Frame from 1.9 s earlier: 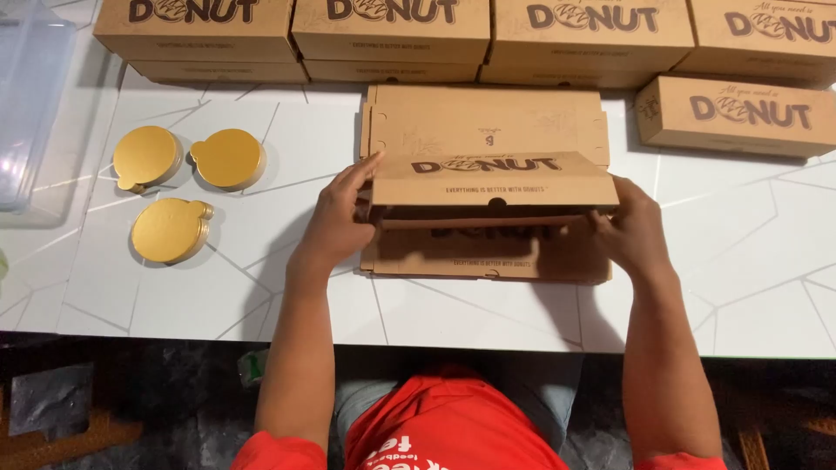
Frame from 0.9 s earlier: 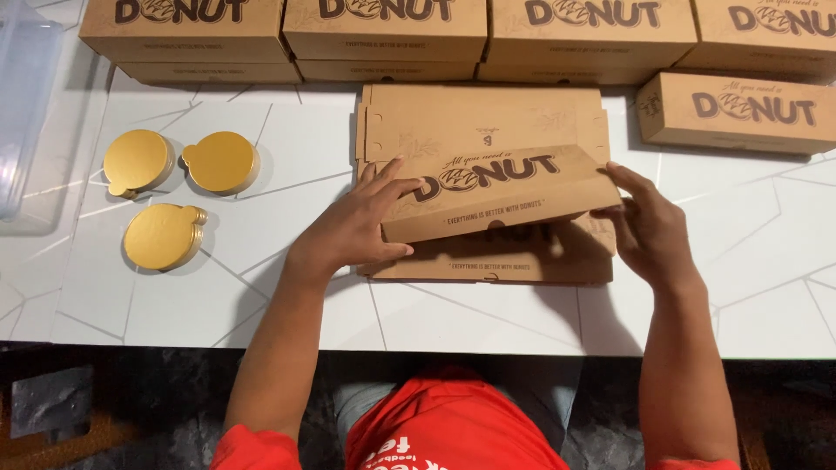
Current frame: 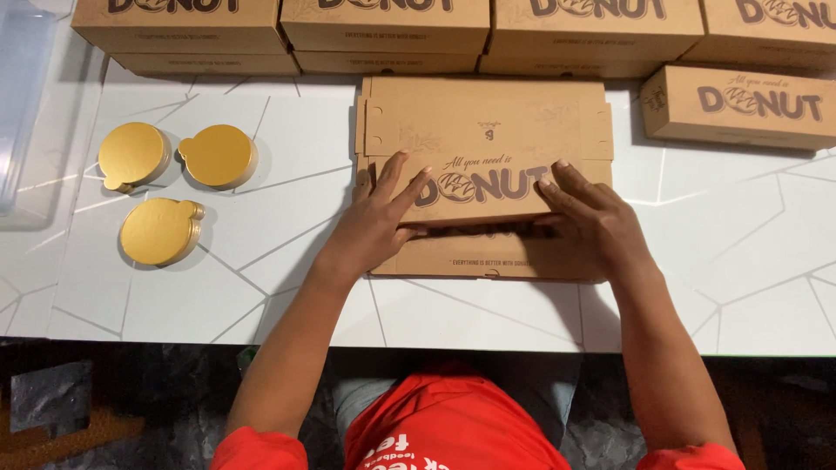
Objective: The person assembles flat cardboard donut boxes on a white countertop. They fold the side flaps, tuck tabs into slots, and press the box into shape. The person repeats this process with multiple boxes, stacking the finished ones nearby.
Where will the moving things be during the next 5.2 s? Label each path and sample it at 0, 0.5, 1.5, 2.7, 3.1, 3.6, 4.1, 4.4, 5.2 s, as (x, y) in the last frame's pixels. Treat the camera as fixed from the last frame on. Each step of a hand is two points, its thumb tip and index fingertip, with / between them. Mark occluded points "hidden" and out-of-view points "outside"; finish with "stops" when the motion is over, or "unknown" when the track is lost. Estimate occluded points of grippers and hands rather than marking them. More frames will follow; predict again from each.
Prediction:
assembled brown cardboard donut box: (481, 192) (478, 187) (503, 187) (532, 198) (536, 191) (541, 192) (545, 190) (545, 187) (545, 183)
left hand: (414, 232)/(431, 171) (385, 249)/(401, 174) (403, 176)/(387, 133) (408, 213)/(411, 201) (409, 213)/(415, 207) (420, 216)/(420, 216) (425, 218)/(423, 218) stops
right hand: (548, 217)/(541, 187) (581, 217)/(570, 181) (462, 165)/(463, 160) (428, 233)/(449, 226) (434, 227)/(435, 229) (437, 237)/(438, 240) (438, 234)/(443, 237) (448, 237)/(454, 237) (449, 235)/(447, 233)

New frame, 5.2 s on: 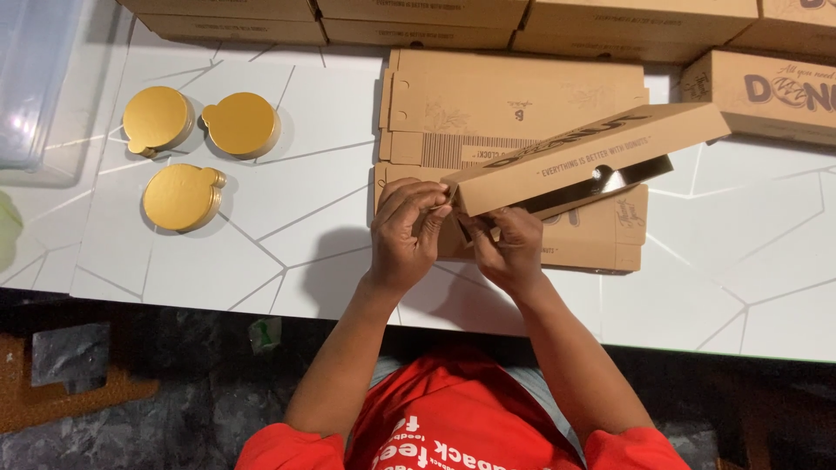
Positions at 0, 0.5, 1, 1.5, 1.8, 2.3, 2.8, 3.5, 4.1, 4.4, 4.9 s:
assembled brown cardboard donut box: (577, 166) (577, 161) (564, 151) (562, 150) (555, 154) (548, 168) stops
left hand: (447, 201)/(445, 201) (463, 216)/(461, 198) (468, 209)/(450, 196) (454, 204)/(449, 196) (431, 195)/(433, 191) (420, 174)/(424, 179) (415, 177)/(421, 175) (429, 175)/(418, 167) (427, 177)/(435, 168) (422, 178)/(432, 177) (434, 182)/(429, 174)
right hand: (472, 216)/(469, 213) (474, 213)/(473, 218) (472, 199)/(463, 203) (478, 198)/(463, 190) (480, 191)/(468, 179) (497, 167)/(485, 182) (478, 154)/(477, 173) (450, 169)/(459, 175) (438, 162)/(441, 184) (451, 172)/(449, 184) (439, 163)/(437, 191)

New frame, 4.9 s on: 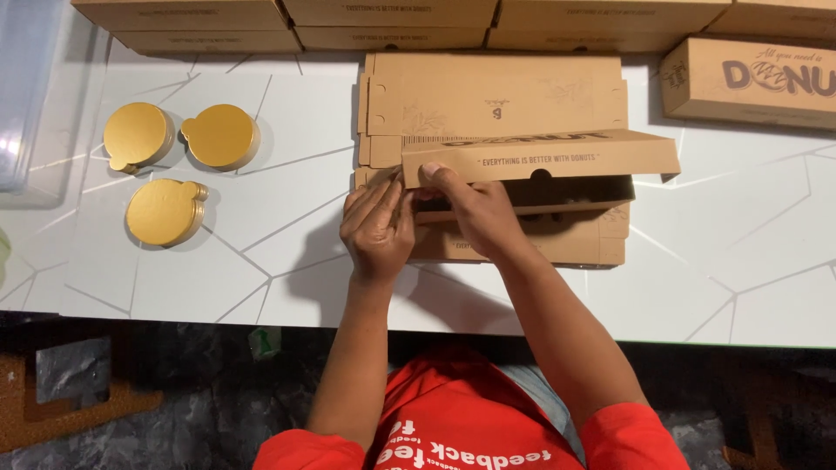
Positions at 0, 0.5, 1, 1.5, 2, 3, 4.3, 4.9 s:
assembled brown cardboard donut box: (528, 170) (532, 165) (538, 167) (542, 173) (526, 145) (485, 172) (457, 190) (456, 171)
left hand: (412, 183)/(406, 176) (398, 189)/(400, 182) (395, 189)/(400, 182) (404, 191)/(403, 182) (402, 192)/(406, 183) (338, 157)/(350, 107) (587, 193)/(589, 198) (571, 184)/(571, 194)
right hand: (415, 164)/(417, 192) (439, 201)/(451, 217) (443, 196)/(437, 189) (436, 210)/(446, 215) (446, 191)/(440, 198) (587, 180)/(634, 146) (605, 200)/(601, 190) (594, 195)/(590, 190)

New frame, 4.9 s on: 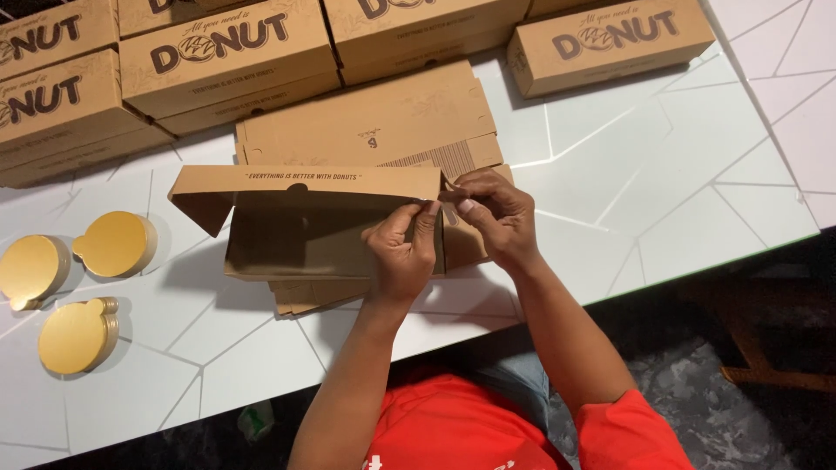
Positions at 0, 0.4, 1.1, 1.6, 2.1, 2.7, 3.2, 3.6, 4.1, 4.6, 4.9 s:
assembled brown cardboard donut box: (324, 219) (325, 220) (325, 218) (324, 222) (322, 228) (333, 220) (353, 217) (361, 207) (367, 221) stops
left hand: (429, 199)/(434, 207) (433, 201)/(437, 211) (431, 202)/(435, 212) (426, 214)/(431, 222) (417, 224)/(422, 238) (403, 233)/(420, 217) (234, 255)/(239, 245) (237, 255)/(224, 204) (274, 296)/(267, 240) (325, 288)/(302, 248) (368, 264)/(338, 204)
right hand: (463, 199)/(458, 196) (461, 200)/(458, 195) (453, 204)/(452, 200) (452, 208)/(451, 200) (456, 217)/(451, 204) (458, 203)/(468, 189) (475, 183)/(462, 136) (476, 156)/(454, 122) (481, 227)/(455, 174) (475, 239)/(451, 200) (382, 254)/(375, 203)

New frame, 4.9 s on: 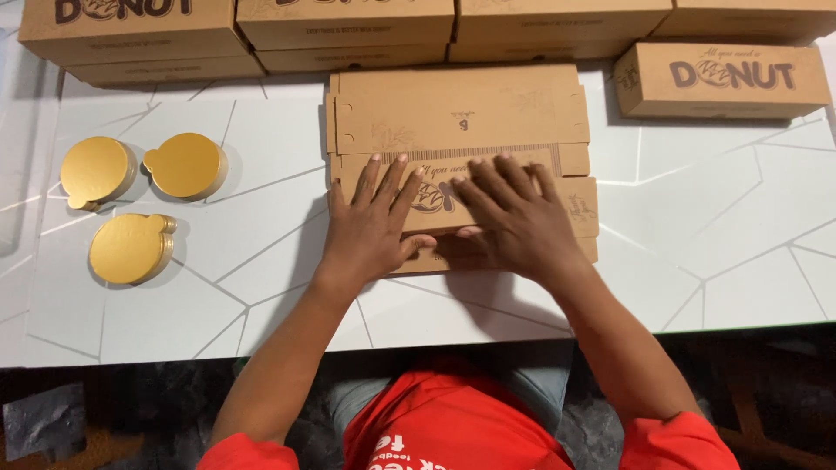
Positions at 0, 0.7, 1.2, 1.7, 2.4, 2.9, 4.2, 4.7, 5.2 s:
assembled brown cardboard donut box: (452, 197) (450, 197) (452, 195) (499, 187) (739, 173) (736, 145) (733, 130) stops
flat cardboard donut box blank: (460, 148) (460, 148) (460, 148) (460, 148) (460, 148) (460, 148) (464, 169) (466, 166) (474, 159)
left hand: (435, 243)/(420, 175) (405, 243)/(415, 178) (386, 247)/(369, 166) (431, 250)/(406, 165) (397, 290)/(392, 232) (386, 282)/(379, 229) (355, 250)/(365, 249) (376, 257)/(372, 246) (387, 230)/(326, 190)
right hand: (455, 236)/(460, 183) (457, 234)/(462, 182) (542, 223)/(534, 184) (585, 201)/(636, 168) (823, 176)/outside (663, 170)/(692, 143) (559, 278)/(555, 245) (551, 270)/(551, 233) (605, 182)/(593, 172)

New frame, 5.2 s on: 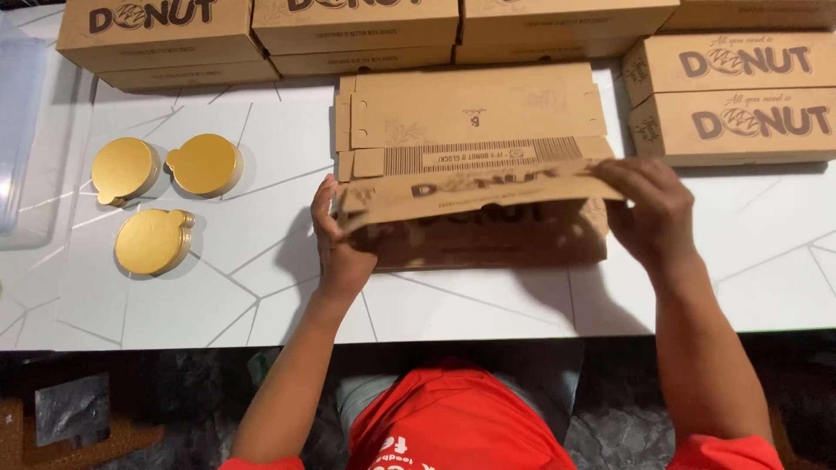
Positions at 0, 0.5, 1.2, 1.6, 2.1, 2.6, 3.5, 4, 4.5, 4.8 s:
flat cardboard donut box blank: (475, 157) (474, 91) (462, 206) (463, 210) (456, 202) (454, 204) (458, 206) (457, 192) (454, 207) (455, 202)
left hand: (390, 226)/(331, 187) (320, 96)/(300, 109) (365, 179)/(332, 123) (416, 152)/(430, 130) (385, 150)/(385, 128) (396, 149)/(401, 129) (404, 138)/(398, 121) (398, 130)/(397, 116) (445, 203)/(439, 170) (423, 192)/(422, 157)
right hand: (607, 179)/(595, 169) (761, 23)/(767, 21) (545, 115)/(544, 99) (511, 143)/(499, 124) (524, 148)/(527, 120) (507, 152)/(505, 122) (496, 135)/(500, 124) (523, 120)/(516, 105) (479, 207)/(473, 171) (491, 183)/(493, 147)

